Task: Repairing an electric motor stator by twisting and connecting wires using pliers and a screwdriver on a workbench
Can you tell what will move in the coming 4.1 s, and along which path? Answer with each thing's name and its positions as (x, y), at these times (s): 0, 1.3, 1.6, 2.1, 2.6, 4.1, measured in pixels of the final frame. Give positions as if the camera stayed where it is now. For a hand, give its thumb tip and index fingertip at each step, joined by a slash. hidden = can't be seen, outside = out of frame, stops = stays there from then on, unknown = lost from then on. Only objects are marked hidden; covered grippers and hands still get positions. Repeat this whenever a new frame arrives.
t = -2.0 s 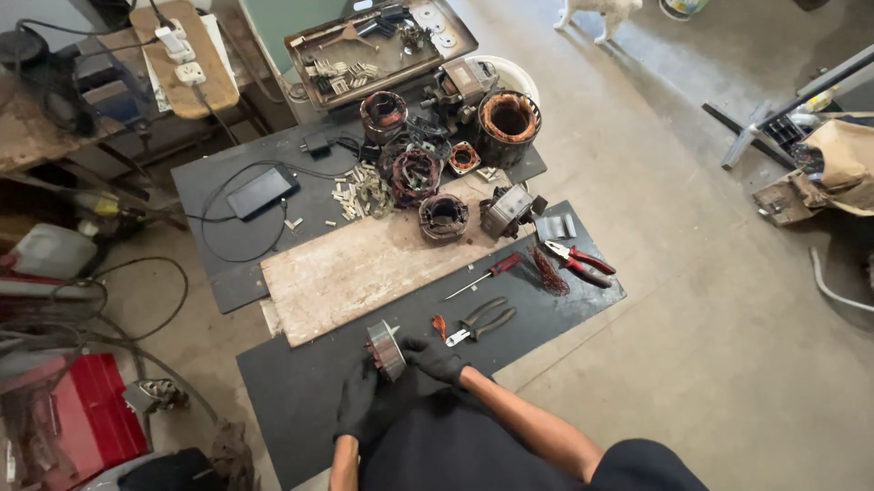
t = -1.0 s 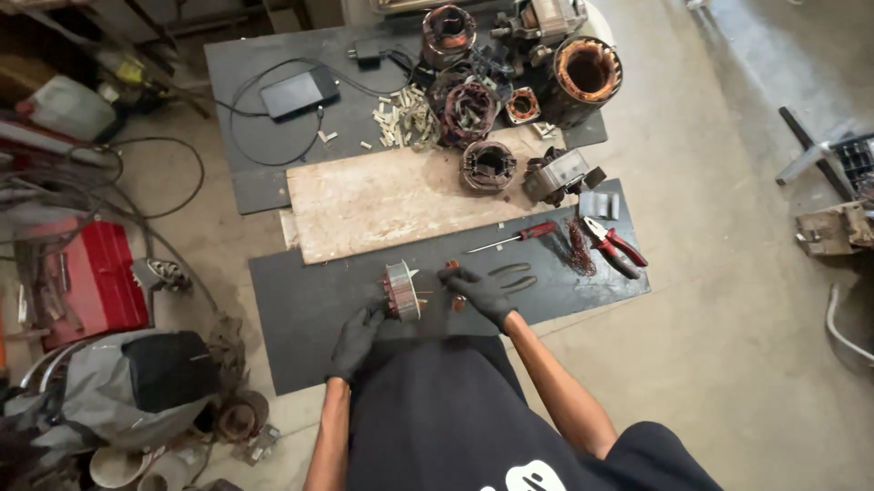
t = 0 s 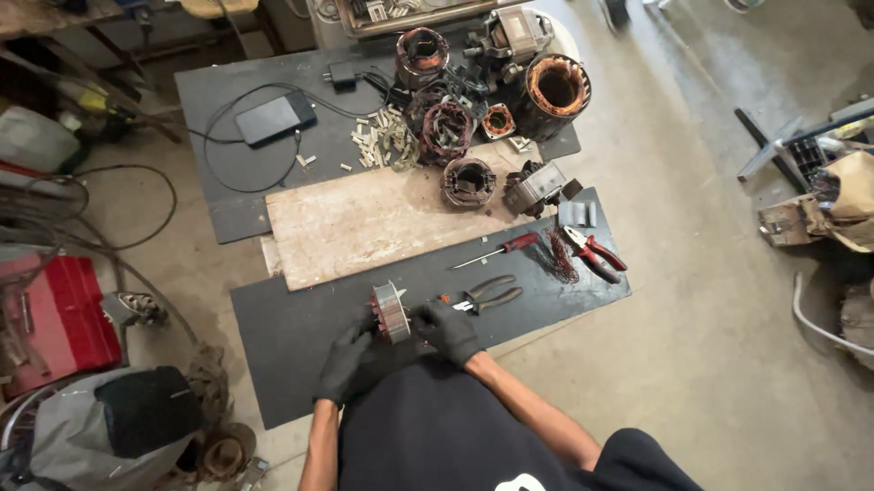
left hand: (376, 325)/(367, 315) (371, 329)/(372, 328) (370, 321)/(370, 323) (405, 329)/(398, 315) (406, 328)/(389, 317) (389, 310)/(382, 324)
right hand: (415, 325)/(414, 314) (400, 307)/(417, 323) (407, 310)/(421, 324) (405, 312)/(399, 314) (410, 319)/(399, 315) (421, 295)/(423, 302)

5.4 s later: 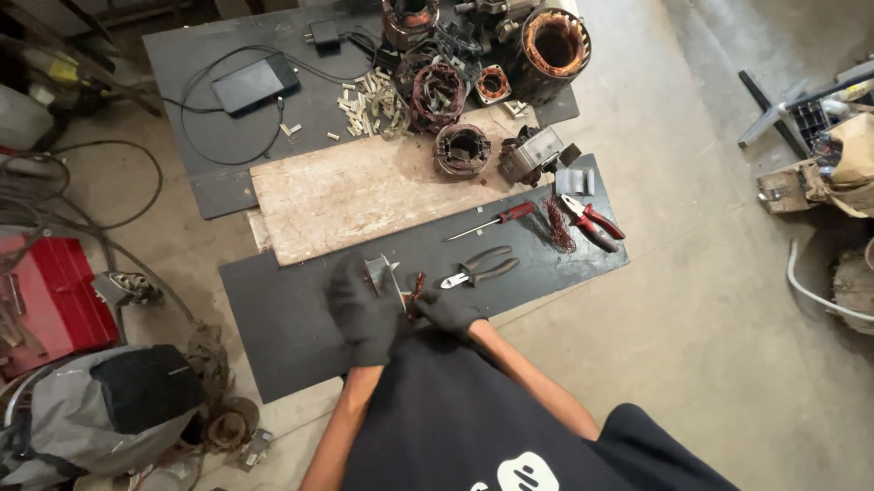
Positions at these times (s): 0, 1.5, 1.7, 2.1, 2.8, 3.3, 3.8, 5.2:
small twisted copper wire bundle: (417, 289) (422, 256) stops
left hand: (386, 252)/(348, 254) (362, 265)/(363, 243) (356, 293)/(352, 289) (390, 292)/(383, 294) (383, 296)/(378, 293) (386, 309)/(384, 303) (368, 311)/(360, 292) (388, 276)/(383, 266)
right hand: (411, 305)/(425, 312) (440, 237)/(438, 232) (422, 274)/(416, 267) (416, 276)/(414, 270) (401, 278)/(397, 275) (405, 282)/(397, 275) (428, 275)/(418, 267) (409, 280)/(412, 274)

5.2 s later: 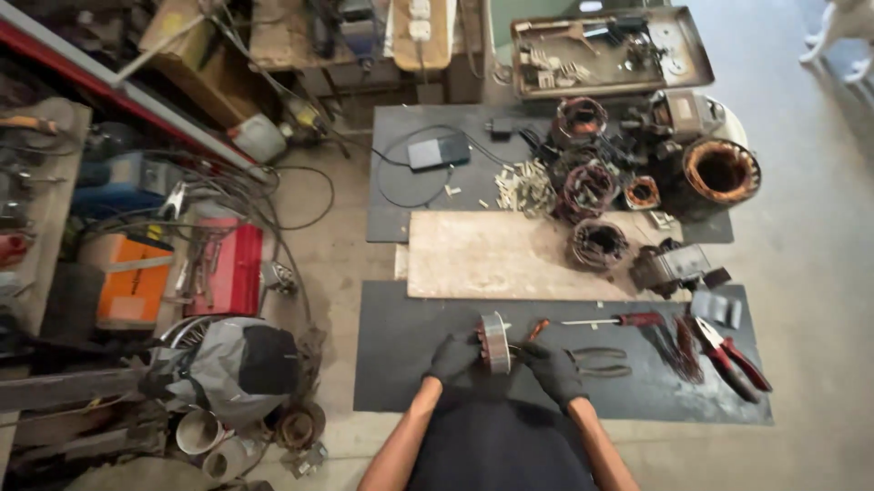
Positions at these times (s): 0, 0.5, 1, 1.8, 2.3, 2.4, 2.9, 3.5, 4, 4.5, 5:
small twisted copper wire bundle: (538, 329) (538, 329) (538, 329) (538, 329) (538, 329) (538, 329) (525, 351) (541, 330) stops
left hand: (490, 339)/(489, 329) (477, 369)/(484, 354) (471, 359)/(477, 349) (477, 362)/(481, 344) (473, 361)/(475, 348) (473, 363)/(477, 347) (481, 350)/(484, 340) (477, 356)/(483, 340) (470, 353)/(478, 336) (480, 350)/(477, 346) (466, 349)/(465, 340)
right hand: (514, 349)/(516, 344) (509, 343)/(504, 340) (516, 342)/(510, 341) (515, 350)/(509, 342) (512, 345)/(505, 344) (510, 346)/(503, 344) (531, 335)/(528, 335) (515, 344)/(507, 332) (512, 347)/(520, 353) (522, 353)/(523, 348) (509, 346)/(512, 342)

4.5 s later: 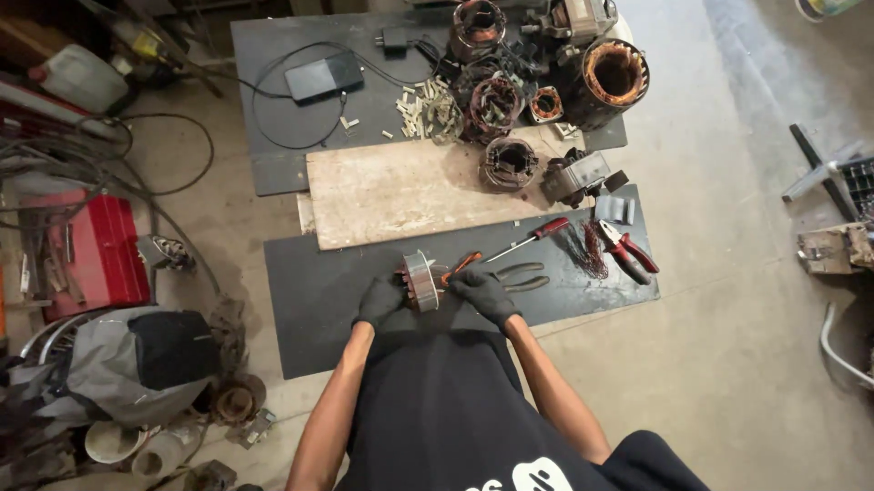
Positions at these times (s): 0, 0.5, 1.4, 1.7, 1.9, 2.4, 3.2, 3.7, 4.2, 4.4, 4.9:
left hand: (407, 289)/(402, 286) (390, 292)/(388, 283) (406, 289)/(407, 283) (407, 285)/(411, 275) (395, 288)/(390, 280) (404, 306)/(399, 294) (400, 292)/(398, 283) (406, 290)/(407, 281) (394, 285)/(394, 271) (385, 275)/(386, 276) (401, 288)/(395, 278)
right hand: (447, 284)/(447, 280) (433, 280)/(435, 275) (437, 283)/(432, 280) (445, 280)/(442, 276) (430, 279)/(433, 275) (422, 286)/(422, 277) (436, 293)/(432, 289) (435, 293)/(426, 285) (418, 296)/(415, 296) (417, 299)/(410, 293) (429, 282)/(430, 275)

